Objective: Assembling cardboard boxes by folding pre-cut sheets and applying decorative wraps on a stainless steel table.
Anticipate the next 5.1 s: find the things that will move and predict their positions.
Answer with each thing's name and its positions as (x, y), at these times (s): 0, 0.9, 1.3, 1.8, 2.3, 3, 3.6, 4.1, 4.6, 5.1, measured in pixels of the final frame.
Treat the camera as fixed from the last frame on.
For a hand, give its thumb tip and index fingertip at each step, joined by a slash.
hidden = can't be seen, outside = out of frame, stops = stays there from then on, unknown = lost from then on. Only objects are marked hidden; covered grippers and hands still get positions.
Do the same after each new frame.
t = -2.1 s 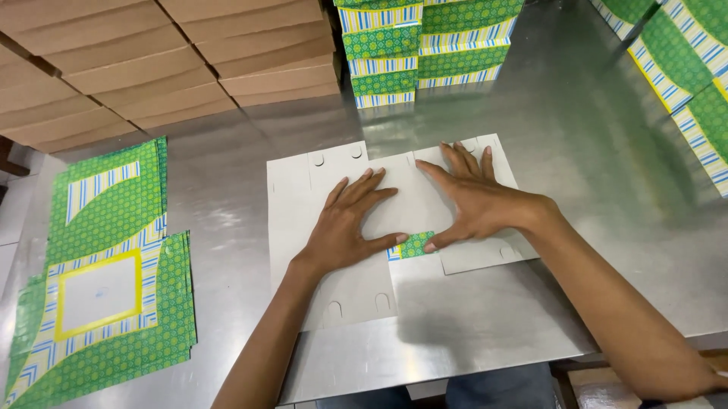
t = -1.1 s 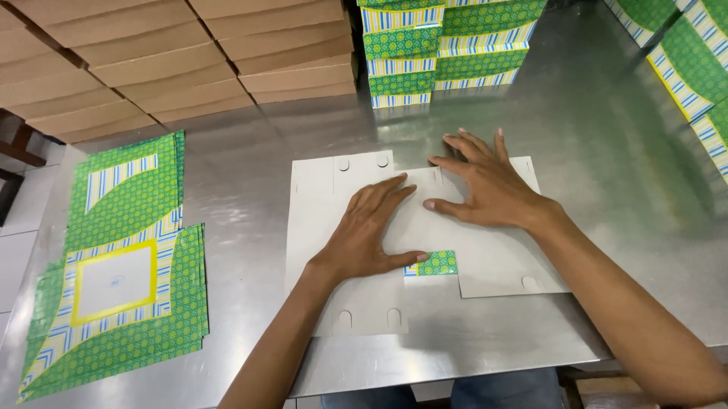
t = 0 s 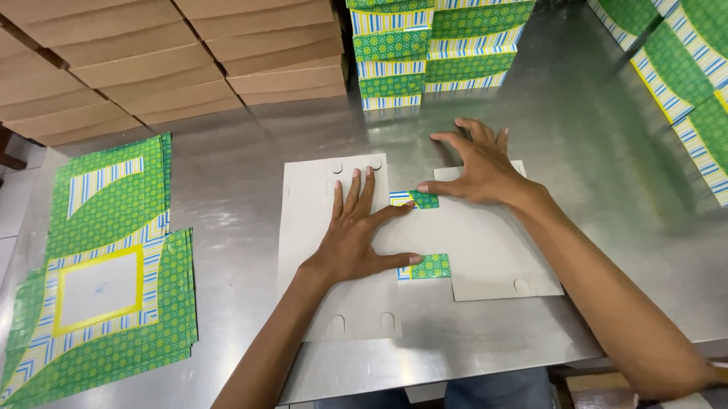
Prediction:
green patterned box blank with white back: (416, 234) (418, 233) (416, 233) (416, 233) (415, 233) (415, 233) (421, 218) (436, 194) (423, 252) (421, 260)
left hand: (419, 262)/(413, 206) (416, 262)/(412, 205) (419, 262)/(413, 205) (419, 261)/(413, 205) (417, 262)/(411, 207) (391, 209)/(388, 183) (400, 168)/(401, 162) (424, 242)/(423, 239) (404, 321)/(406, 312) (447, 311)/(429, 264)
right hand: (421, 188)/(432, 138) (435, 192)/(436, 139) (396, 197)/(432, 137) (419, 193)/(434, 139) (395, 194)/(427, 138) (435, 244)/(435, 247) (428, 264)/(424, 269) (449, 180)/(436, 162) (467, 131)/(438, 166) (452, 160)/(441, 151)

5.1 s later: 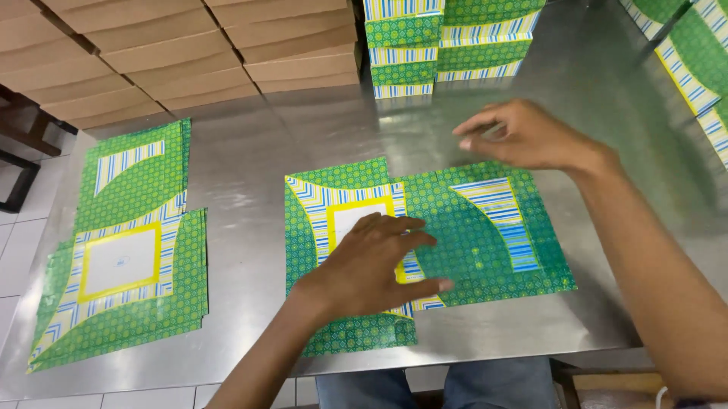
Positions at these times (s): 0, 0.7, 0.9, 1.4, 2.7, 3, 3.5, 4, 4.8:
left hand: (449, 290)/(435, 247) (417, 241)/(397, 169) (418, 240)/(397, 175) (419, 241)/(398, 174) (458, 253)/(429, 214) (464, 264)/(428, 213) (450, 305)/(428, 218) (451, 301)/(427, 217) (444, 308)/(430, 221)
right hand: (462, 145)/(451, 137) (422, 201)/(428, 167) (427, 200)/(435, 169) (419, 199)/(433, 170) (417, 196)/(434, 165) (401, 196)/(431, 164) (439, 194)/(448, 161) (406, 193)/(432, 164) (439, 192)/(445, 161)

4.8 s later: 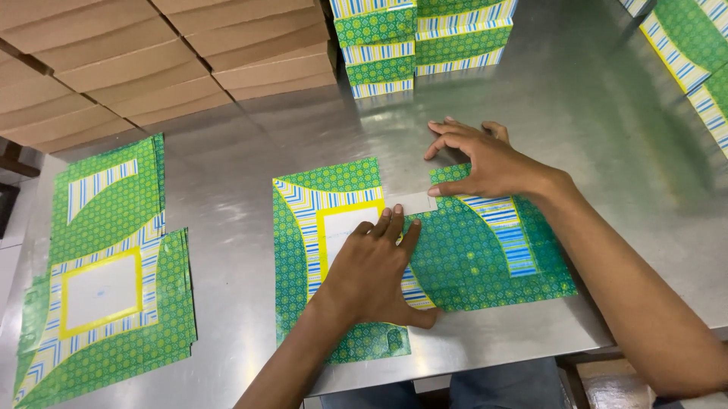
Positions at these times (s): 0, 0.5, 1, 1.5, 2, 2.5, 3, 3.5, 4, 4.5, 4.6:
green patterned box blank with white back: (416, 245) (416, 243) (417, 239) (415, 240) (415, 239) (416, 239) (415, 239) (415, 239) (413, 236) (401, 186) (391, 167)
left hand: (439, 318)/(419, 226) (422, 272)/(416, 217) (418, 268)/(413, 205) (420, 271)/(414, 209) (417, 264)/(406, 200) (420, 272)/(413, 208) (418, 269)/(412, 208) (418, 267)/(409, 206) (391, 209)/(399, 192) (377, 149)/(387, 143) (379, 159)/(394, 156)
right hand: (426, 196)/(430, 162) (426, 196)/(429, 162) (445, 287)/(398, 175) (432, 287)/(397, 166) (394, 288)/(379, 170) (447, 280)/(415, 156) (415, 286)/(392, 168) (412, 286)/(389, 171) (432, 246)/(449, 234) (417, 238)/(414, 245) (412, 219)/(406, 218)

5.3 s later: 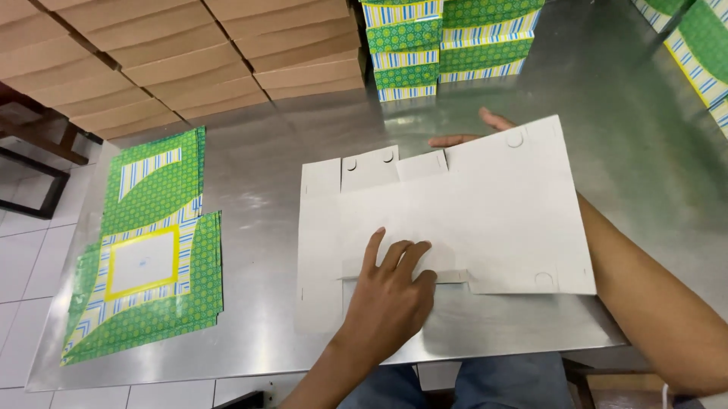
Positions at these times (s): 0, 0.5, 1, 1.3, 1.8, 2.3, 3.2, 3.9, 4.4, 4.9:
green patterned box blank with white back: (438, 225) (448, 241) (451, 234) (448, 234) (447, 216) (442, 204) (444, 196) stops
left hand: (418, 280)/(416, 294) (418, 284)/(426, 296) (457, 302)/(470, 277) (415, 349)/(434, 252) (428, 295)/(430, 248) (409, 211)/(410, 200) stops
right hand: (486, 114)/(435, 149) (474, 209)/(458, 194) (461, 182)/(460, 183) (445, 203)/(450, 203) (418, 210)/(428, 173) (423, 200)/(422, 159) (443, 230)/(455, 226) (379, 250)/(393, 174) (437, 239)/(434, 175) (390, 245)/(401, 174)

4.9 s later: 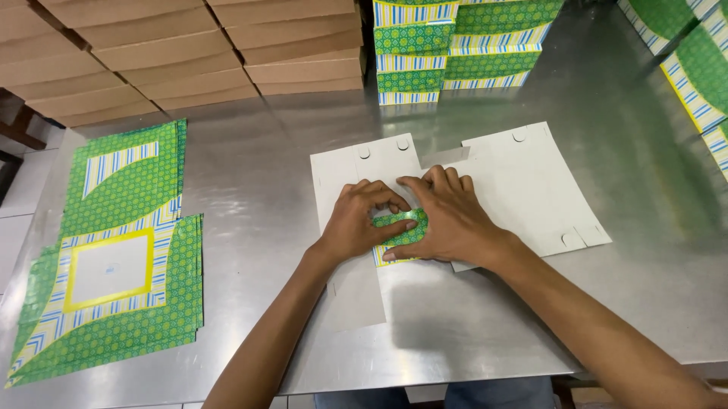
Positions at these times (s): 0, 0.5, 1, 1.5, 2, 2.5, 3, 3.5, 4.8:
green patterned box blank with white back: (446, 211) (446, 211) (457, 223) (468, 235) stops
left hand: (410, 227)/(407, 210) (410, 228)/(408, 211) (422, 256)/(430, 243) (452, 332)/(458, 311) (458, 311)/(459, 296) (425, 232)/(423, 209) (473, 291)/(447, 225) (483, 301)/(450, 227) (477, 286)/(449, 227)
right hand: (386, 259)/(399, 184) (423, 250)/(422, 185) (453, 184)/(453, 183) (428, 179)/(429, 143) (435, 174)/(437, 152) (440, 225)/(441, 215) (443, 195)/(454, 167) (394, 199)/(421, 158) (379, 202)/(398, 150)

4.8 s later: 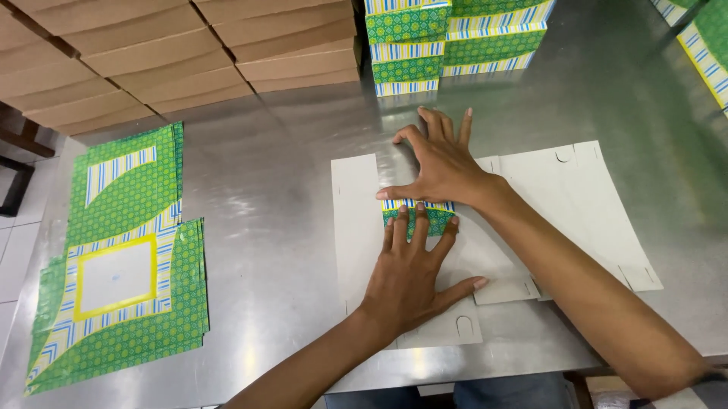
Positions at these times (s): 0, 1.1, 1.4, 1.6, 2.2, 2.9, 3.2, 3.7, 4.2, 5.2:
green patterned box blank with white back: (478, 231) (477, 232) (475, 233) (480, 239) (531, 222) (478, 216) (474, 216) (474, 218) stops
left hand: (483, 283)/(453, 221) (436, 260)/(426, 208) (397, 229)/(408, 193) (393, 189)/(402, 181) (407, 250)/(438, 242) (427, 268)/(420, 260) (426, 243)/(420, 222) (424, 241)/(425, 211) (429, 249)/(433, 216) (424, 250)/(432, 214)
right hand: (380, 198)/(397, 143) (412, 179)/(419, 142) (466, 182)/(461, 181) (437, 315)/(433, 315) (442, 215)/(415, 237) (456, 235)/(455, 245) (461, 238)/(447, 222) (405, 20)/(413, 13) (447, 264)/(427, 180) (400, 268)/(406, 175)

